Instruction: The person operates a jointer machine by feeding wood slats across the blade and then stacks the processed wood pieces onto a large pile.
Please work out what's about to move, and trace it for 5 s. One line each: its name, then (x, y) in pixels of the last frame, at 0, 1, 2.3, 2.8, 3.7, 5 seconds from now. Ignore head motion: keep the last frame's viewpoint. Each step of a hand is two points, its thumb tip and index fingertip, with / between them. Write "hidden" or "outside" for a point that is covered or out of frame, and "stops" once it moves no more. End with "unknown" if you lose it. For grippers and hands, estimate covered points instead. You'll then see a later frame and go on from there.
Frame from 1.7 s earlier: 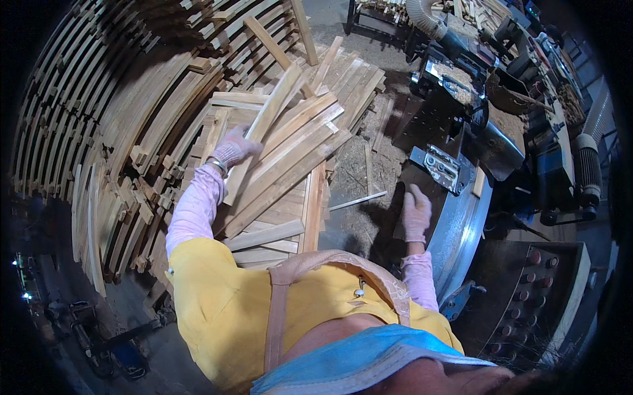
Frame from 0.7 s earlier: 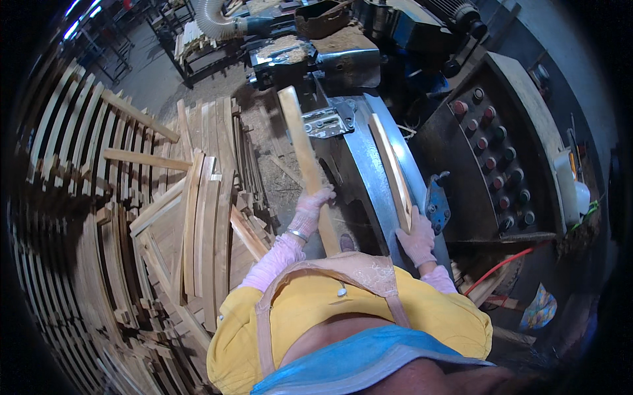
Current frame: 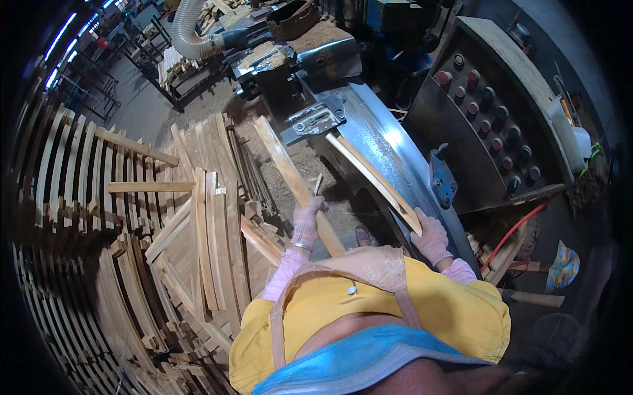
pair of pale wood slats: (376, 180) (361, 88) (347, 100) hidden hidden hidden
pair of yellowish wood slats: (297, 185) (273, 180) (246, 142) (384, 114) (375, 130) (352, 97)
pair of light tan wood slats: (203, 237) (203, 237) (203, 237) (203, 237) (193, 226) (212, 230)
left hand: (320, 199)/(318, 198) (288, 201)/(278, 195) (293, 183)/(288, 169) (306, 208)/(296, 201) (201, 241)/(196, 245) (223, 256)/(205, 246)
right hand: (413, 234)/(419, 209) (379, 138)/(387, 127) (313, 210)/(305, 178) (402, 174)/(412, 158) (401, 174)/(405, 162) (343, 116)/(344, 113)

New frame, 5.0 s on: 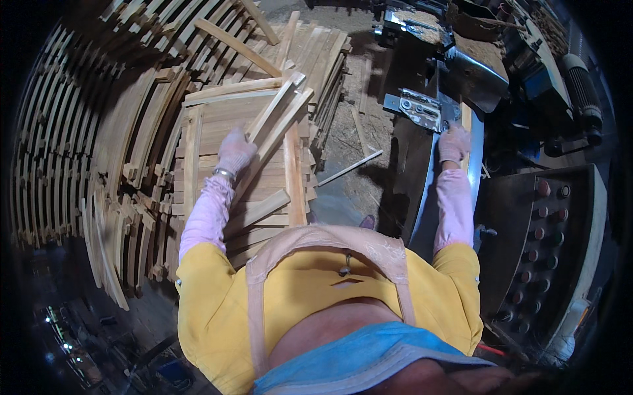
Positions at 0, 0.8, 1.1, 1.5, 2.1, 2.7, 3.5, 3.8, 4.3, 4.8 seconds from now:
pair of light tan wood slats: (263, 120) (317, 82) (445, 186) (488, 121) (447, 202) (462, 144) hidden hidden hidden hidden
pair of tan wood slats: (270, 145) (270, 145) (270, 145) (259, 137) (282, 101) (299, 104) (487, 165) (471, 147) (457, 155) (456, 128)
pale wood slat: (257, 212) (257, 212) (257, 212) (257, 212) (257, 212) (257, 212) (257, 212) (257, 212) (235, 170) (312, 112)
left hand: (253, 148)/(244, 128) (332, 100)/(325, 93) (374, 158)/(368, 135) (279, 151)/(271, 127) (268, 129)/(269, 106) (310, 76)/(312, 77) (335, 184)/(331, 160) (251, 240)/(252, 205) (230, 201)/(221, 185) (304, 110)/(298, 95)
right hand: (446, 129)/(448, 128) (334, 182)/(351, 150) (412, 253)/(434, 244) (457, 181)/(475, 175) (421, 266)/(438, 260) (392, 164)/(403, 142) (449, 215)/(460, 213) (447, 199)/(463, 193) (449, 200)/(459, 195) (339, 171)/(350, 139)

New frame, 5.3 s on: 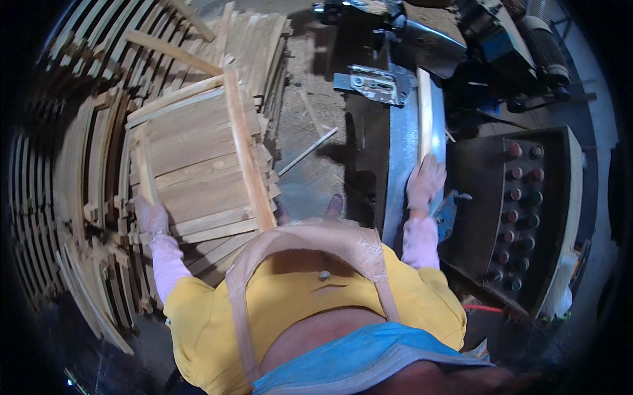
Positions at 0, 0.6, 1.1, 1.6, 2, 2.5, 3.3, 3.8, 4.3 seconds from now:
pale wood slat: (425, 120) (425, 130) (424, 105) hidden hidden hidden hidden hidden hidden
pair of cream wood slats: (147, 183) (322, 84) (320, 116) (409, 162) (440, 103) (417, 194) (425, 101) hidden hidden
pair of orange-tinted wood slats: (246, 150) (246, 150) (246, 150) (246, 150) (246, 150) (249, 154) (302, 110) (420, 172) (423, 93)
left hand: (158, 196)/(141, 196) (334, 104)/(329, 96) (326, 121)/(325, 116) (362, 161)/(356, 138) (324, 149)/(315, 131) (257, 145)/(235, 126) (301, 89)/(305, 82) (304, 163)/(296, 147) (222, 209)/(212, 199)
right hand: (419, 165)/(428, 157) (330, 178)/(348, 143) (408, 127)/(418, 119) (383, 229)/(406, 213) (421, 152)/(437, 146) (400, 247)/(419, 239) (327, 183)/(333, 146) (405, 240)/(425, 229) (422, 151)/(437, 138)

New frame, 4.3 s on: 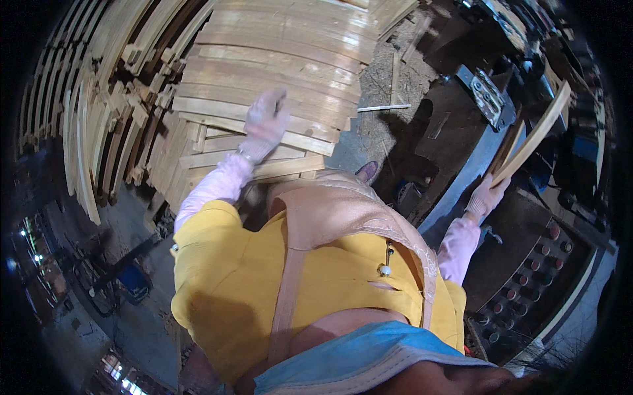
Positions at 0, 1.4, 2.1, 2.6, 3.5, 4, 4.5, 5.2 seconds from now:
pair of orange-tinted wood slats: (530, 138) (500, 157) hidden hidden hidden hidden hidden hidden
yellowish wood slat: (285, 168) (231, 181) (464, 80) (504, 153) hidden hidden hidden hidden
brownish wood slat: hidden hidden (257, 164) (191, 169) (501, 163) (518, 145) hidden hidden
light yellow wood slat: hidden hidden (242, 177) (186, 190) (349, 92) (389, 82) (507, 154) (525, 128)
pair of pale wood slats: (252, 123) (252, 123) (252, 123) (252, 123) (252, 123) (252, 123) (257, 123) (388, 56)
left hand: (288, 112)/(282, 96) (292, 199)/(293, 193) (253, 167)/(258, 164) (179, 169)/(182, 169) (340, 66)/(341, 68) (382, 73)/(383, 67) (234, 109)/(239, 111) (389, 55)/(379, 49)
right hand: (489, 177)/(504, 177) (296, 178)/(282, 160) (428, 165)/(454, 154) (480, 182)/(486, 181) (473, 191)/(487, 186) (399, 124)/(394, 115) (483, 179)/(494, 177) (393, 163)/(420, 135)

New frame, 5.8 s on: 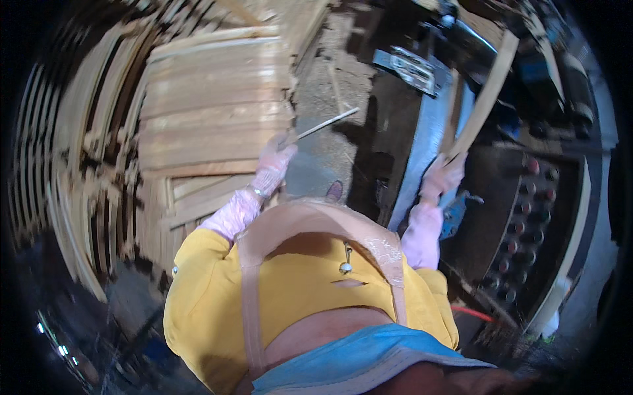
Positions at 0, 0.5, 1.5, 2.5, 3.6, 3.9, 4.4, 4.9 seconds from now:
pair of pale wood slats: (482, 104) (443, 152) (453, 94) hidden hidden hidden hidden hidden
pair of reddish-brown wood slats: (208, 165) (211, 168) (260, 98) (468, 94) (455, 100) hidden hidden hidden
pair of pale wood slats: hidden (196, 163) (196, 163) (212, 164) (278, 88) (428, 167) (470, 77) (438, 161)
tan wood slat: hidden hidden hidden hidden (208, 143) (208, 143) (207, 142) (184, 181)
left hand: (295, 147)/(285, 136) (200, 160)/(201, 165) (282, 84)/(272, 82) (196, 148)/(205, 159) (302, 87)/(300, 80) (359, 141)/(356, 127) (221, 136)/(212, 140) (182, 176)/(186, 178)
right hand: (444, 157)/(460, 156) (413, 214)/(432, 210) (326, 169)/(337, 133) (438, 143)/(459, 137) (345, 160)/(357, 128) (400, 226)/(419, 218) (446, 132)/(462, 131) (412, 225)/(427, 221)

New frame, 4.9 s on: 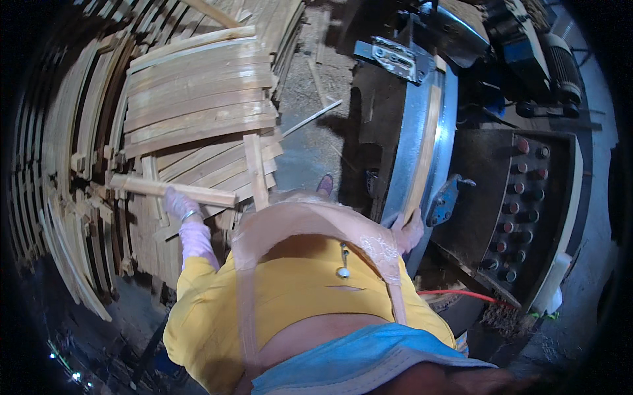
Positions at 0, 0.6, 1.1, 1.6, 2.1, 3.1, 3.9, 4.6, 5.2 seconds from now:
pair of pale wood slats: (426, 148) (438, 95) hidden hidden hidden hidden hidden hidden hidden
tan wood slat: (174, 191) (237, 85) (428, 147) (439, 91) hidden hidden hidden hidden hidden
pair of brownish wood slats: (200, 134) (200, 134) (200, 133) (200, 131) (423, 132) (458, 107) (428, 155) (446, 89) hidden
pair of tan wood slats: hidden hidden (196, 112) (196, 112) (196, 112) (196, 112) (196, 113) (298, 45) (460, 98)
left hand: (171, 186)/(176, 187) (261, 87)/(257, 86) (205, 139)/(201, 143) (203, 118)/(203, 124) (325, 111)/(326, 102) (239, 135)/(235, 131) (180, 110)/(185, 116) (315, 54)/(318, 62) (317, 115)/(315, 118)
right hand: (405, 213)/(420, 208) (343, 129)/(347, 104) (409, 199)/(422, 191) (384, 106)/(390, 96) (388, 197)/(415, 185) (423, 165)/(441, 161) (405, 212)/(421, 206) (356, 130)/(365, 106) (432, 147)/(446, 145)

